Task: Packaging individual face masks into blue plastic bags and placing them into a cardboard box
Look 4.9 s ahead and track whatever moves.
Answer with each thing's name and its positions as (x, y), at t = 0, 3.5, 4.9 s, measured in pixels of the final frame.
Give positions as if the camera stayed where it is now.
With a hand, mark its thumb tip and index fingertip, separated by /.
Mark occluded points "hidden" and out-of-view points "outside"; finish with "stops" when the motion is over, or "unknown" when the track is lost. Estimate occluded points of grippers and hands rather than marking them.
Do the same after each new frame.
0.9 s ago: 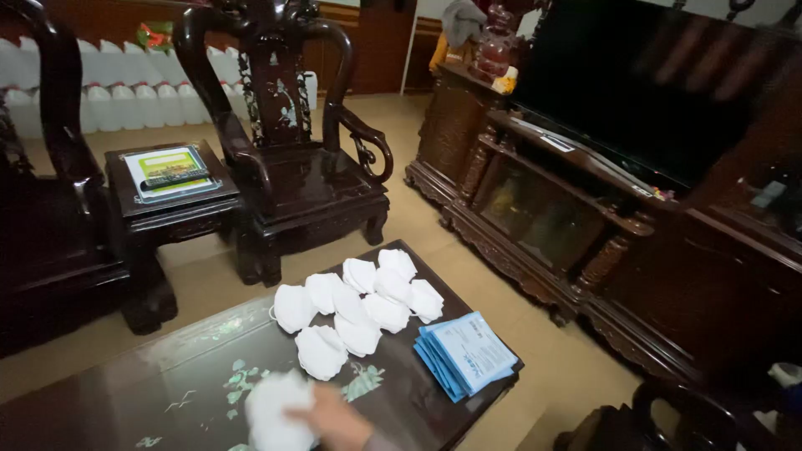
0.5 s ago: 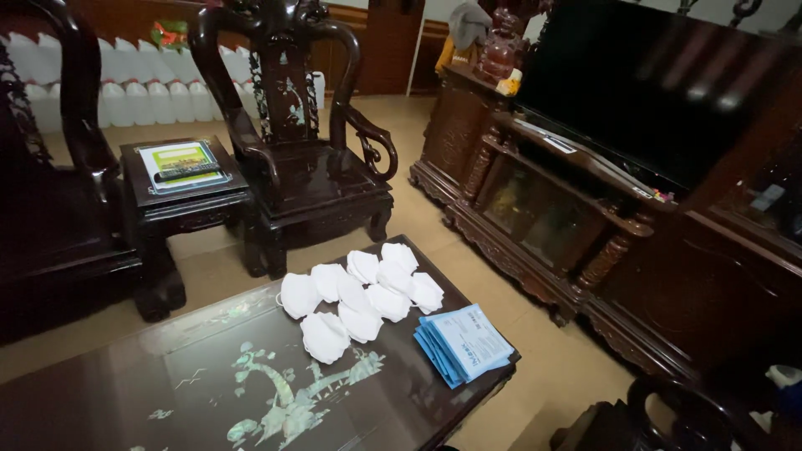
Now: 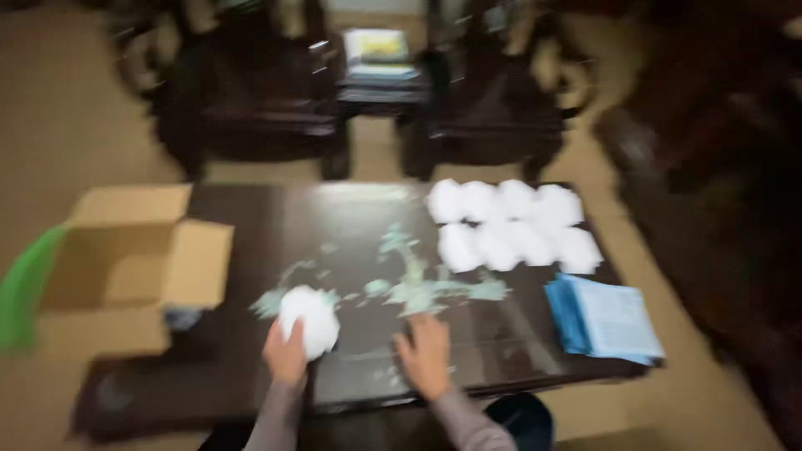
stack of white face masks: (308, 321) (246, 305) (246, 305)
right hand: (392, 338)/(406, 324) (390, 337)/(380, 327) (584, 332)/(587, 334)

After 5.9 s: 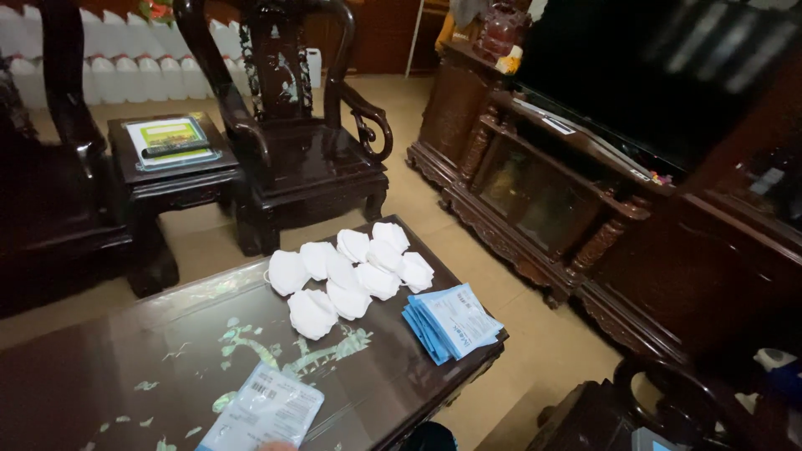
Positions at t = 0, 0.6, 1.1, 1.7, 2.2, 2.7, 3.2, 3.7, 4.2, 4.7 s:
blue plastic mask bag: (266, 413) (274, 404) (279, 402) (258, 433) (276, 424) (297, 411) (339, 385) (328, 390) stops
left hand: (198, 402)/(195, 425) (236, 449)/outside outside (253, 429)/(254, 430) (273, 426)/(267, 433) outside outside outside/(191, 445) outside (235, 450)/(235, 448)
right hand: (272, 450)/(281, 443) outside/(260, 450) (271, 447)/(273, 441) outside (286, 429)/(280, 408) (288, 431)/(287, 404) (330, 400)/(332, 372) outside outside (253, 446)/(260, 436)

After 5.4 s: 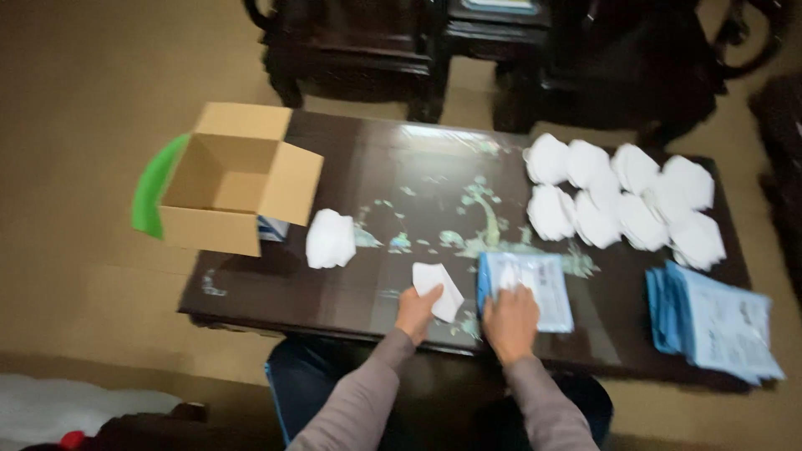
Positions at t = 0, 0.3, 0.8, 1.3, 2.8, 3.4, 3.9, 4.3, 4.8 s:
blue plastic mask bag: (525, 291) (523, 286) (518, 289) (500, 287) (523, 292) (545, 293) stops
white folded face mask: (437, 289) (470, 292) (476, 290) (481, 282) hidden hidden hidden hidden hidden
left hand: (444, 284)/(440, 289) (477, 289)/(475, 289) (478, 292)/(477, 291) (486, 281)/(484, 298) (423, 271)/(415, 253) (342, 253)/(334, 236) (315, 254)/(290, 248) stops
right hand: (488, 300)/(501, 300) (494, 304)/(497, 300) (493, 298)/(495, 297) (473, 306)/(478, 301) (513, 295)/(522, 277) (447, 298)/(452, 278) stops

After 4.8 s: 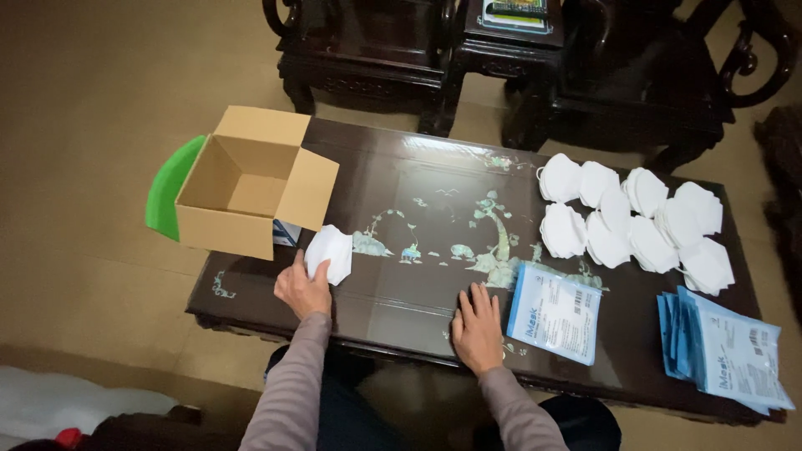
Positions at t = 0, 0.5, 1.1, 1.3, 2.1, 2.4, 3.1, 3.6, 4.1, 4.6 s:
blue plastic mask bag: (554, 313) (554, 313) (554, 313) (554, 313) (554, 313) (554, 313) (554, 311) (550, 309) (533, 307) (521, 310)
white folded face mask: (330, 252) (332, 249) (450, 278) (455, 275) (441, 303) (437, 297) (444, 302) (471, 314) (487, 320) (499, 310)
left hand: (329, 261)/(300, 252) (340, 263)/(339, 260) (431, 267)/(420, 264) (442, 290)/(439, 288) (436, 293)/(434, 277) (442, 289)/(440, 291) (446, 293)/(442, 294) (474, 305)/(470, 306) (488, 316)/(485, 316) (512, 288)/(504, 306)
right hand: (459, 313)/(461, 294) (458, 311)/(460, 292) (454, 291)/(456, 297) (456, 290)/(460, 303) (451, 300)/(456, 293) (449, 295)/(455, 293) (517, 314)/(529, 309) (514, 323)/(519, 321) (514, 322)/(516, 315) (491, 327)/(495, 328)

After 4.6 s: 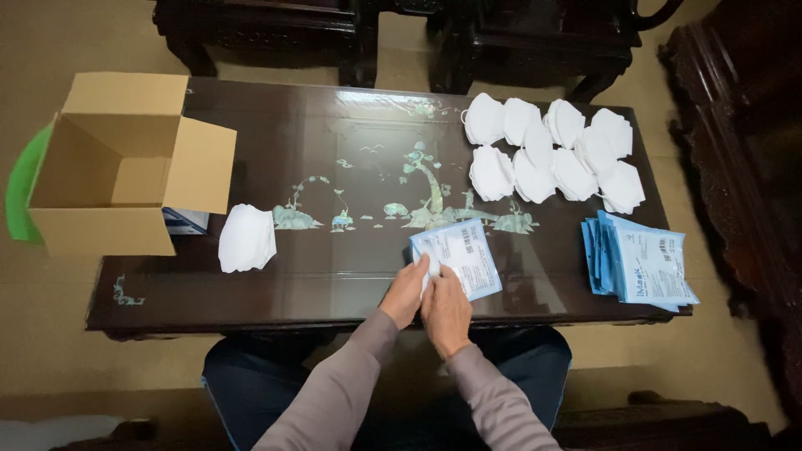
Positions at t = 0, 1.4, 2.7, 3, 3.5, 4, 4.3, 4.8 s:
blue plastic mask bag: (456, 261) (435, 269) (502, 259) stops
white folded face mask: hidden hidden (248, 234) (246, 236) (370, 248) (396, 248) (399, 273) (400, 281)
left hand: (442, 242)/(440, 260) (391, 253)/(386, 236) (253, 247)/(218, 242) (254, 250)/(211, 240) (365, 255)/(357, 249) (394, 263)/(390, 258) (394, 275)/(391, 262) (392, 263)/(392, 255)
right hand: (431, 283)/(435, 282) (422, 274)/(428, 253) (382, 260)/(392, 238) (383, 261)/(391, 239) (406, 237)/(401, 229) (400, 262)/(400, 262) (421, 248)/(407, 256) (403, 266)/(402, 263)

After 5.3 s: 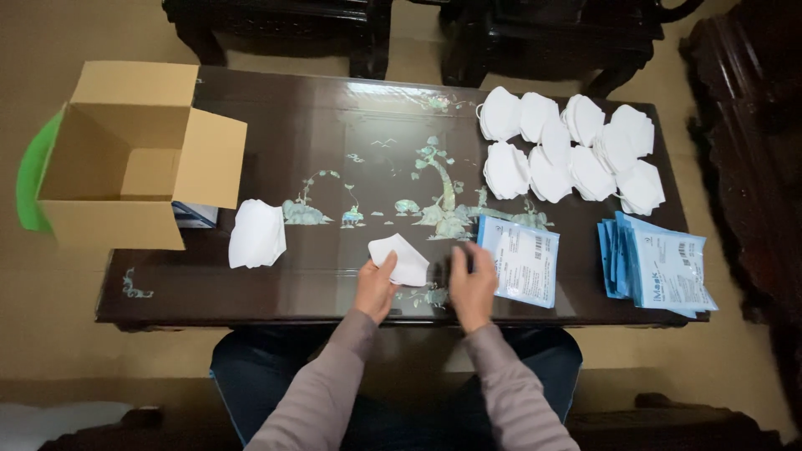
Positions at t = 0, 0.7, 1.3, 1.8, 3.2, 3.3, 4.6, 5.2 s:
blue plastic mask bag: (519, 261) (504, 260) (470, 251) (458, 259) (428, 266) (429, 268) (519, 272) (518, 270)
white folded face mask: (400, 259) (417, 268) (432, 275) (429, 263) hidden hidden hidden hidden
left hand: (397, 252)/(397, 253) (415, 256)/(414, 260) (429, 266)/(428, 266) (445, 248)/(445, 258) (410, 262)/(407, 263) (413, 264)/(408, 262) (377, 261)/(366, 238) (267, 243)/(237, 237)
right hand: (456, 249)/(465, 243) (473, 273)/(478, 274) (456, 272)/(460, 270) (438, 283)/(441, 286) (460, 271)/(475, 257) (440, 270)/(456, 247) (470, 269)/(492, 235) (412, 276)/(424, 254)

